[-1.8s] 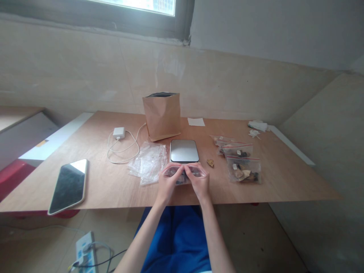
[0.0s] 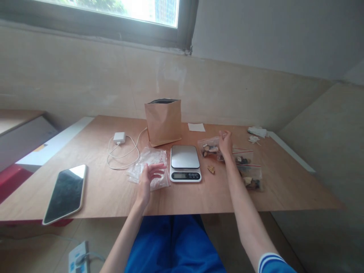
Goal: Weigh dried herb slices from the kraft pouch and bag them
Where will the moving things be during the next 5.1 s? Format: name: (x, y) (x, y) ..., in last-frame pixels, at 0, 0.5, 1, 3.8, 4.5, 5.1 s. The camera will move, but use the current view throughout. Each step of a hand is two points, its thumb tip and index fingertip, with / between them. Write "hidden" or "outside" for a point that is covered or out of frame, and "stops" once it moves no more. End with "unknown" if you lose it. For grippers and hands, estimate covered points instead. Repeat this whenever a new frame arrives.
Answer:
kraft pouch with red label: (164, 122) (164, 122) (166, 124) (169, 146) stops
small brown herb slice: (212, 170) (208, 167) (205, 165) hidden hidden hidden
left hand: (148, 164)/(164, 166) (158, 117)/(155, 108) (161, 101)/(157, 104) (164, 160)/(166, 153) stops
right hand: (220, 132)/(224, 132) (207, 158)/(202, 158) (204, 166)/(202, 161) unknown

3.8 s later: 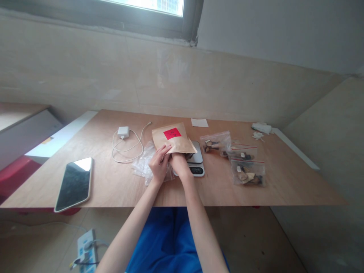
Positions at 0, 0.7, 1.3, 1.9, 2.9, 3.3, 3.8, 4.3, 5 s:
handful of dried herb slices: hidden hidden (179, 161) (193, 164) (192, 156) stops
left hand: (168, 154)/(171, 147) (168, 154)/(171, 147) (168, 153)/(171, 146) (166, 153)/(169, 146) (164, 152)/(166, 146) stops

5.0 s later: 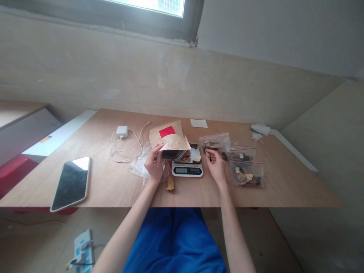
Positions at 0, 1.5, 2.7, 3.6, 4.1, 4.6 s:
large tan herb slice: (170, 184) (170, 182) (194, 150) hidden hidden hidden
right hand: (207, 156)/(205, 151) (172, 194)/(163, 187) (205, 155)/(198, 151) (154, 146)/(145, 142) unknown

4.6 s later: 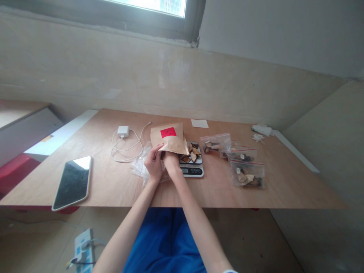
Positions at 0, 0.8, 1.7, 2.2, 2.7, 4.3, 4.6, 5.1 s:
left hand: (159, 150)/(162, 146) (159, 150)/(162, 145) (156, 150)/(158, 145) (155, 150)/(158, 145) (156, 149)/(159, 146) (152, 149)/(154, 142) stops

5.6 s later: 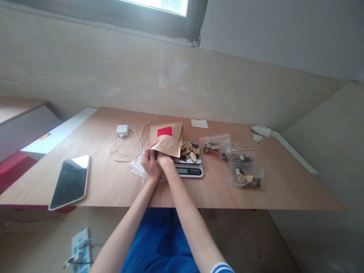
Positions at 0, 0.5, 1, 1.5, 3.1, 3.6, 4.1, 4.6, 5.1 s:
right hand: (155, 149)/(150, 143) (157, 150)/(154, 144) (161, 154)/(159, 147) (173, 165)/(172, 161) (161, 157)/(157, 149) unknown

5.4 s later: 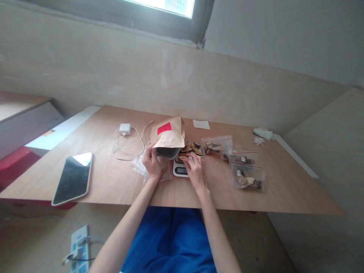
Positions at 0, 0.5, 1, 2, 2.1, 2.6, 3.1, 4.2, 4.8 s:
kraft pouch with red label: (168, 135) (169, 135) (169, 135) (173, 120) (172, 118) stops
empty clear zip bag: hidden hidden hidden hidden hidden (160, 164) (161, 153) (173, 157) (167, 153)
left hand: (154, 147)/(158, 142) (154, 148)/(157, 142) (154, 148)/(158, 143) (165, 104)/(164, 103) (163, 98)/(159, 97) (161, 126)/(162, 124) (170, 147)/(169, 148) (154, 152)/(160, 149) (152, 150)/(156, 147)
right hand: (186, 161)/(181, 159) (199, 160)/(193, 158) (206, 163)/(200, 159) (210, 165)/(203, 162) (210, 165)/(203, 162) (210, 165)/(204, 162) (210, 166)/(204, 163) (190, 158)/(190, 162) (181, 158)/(179, 150)

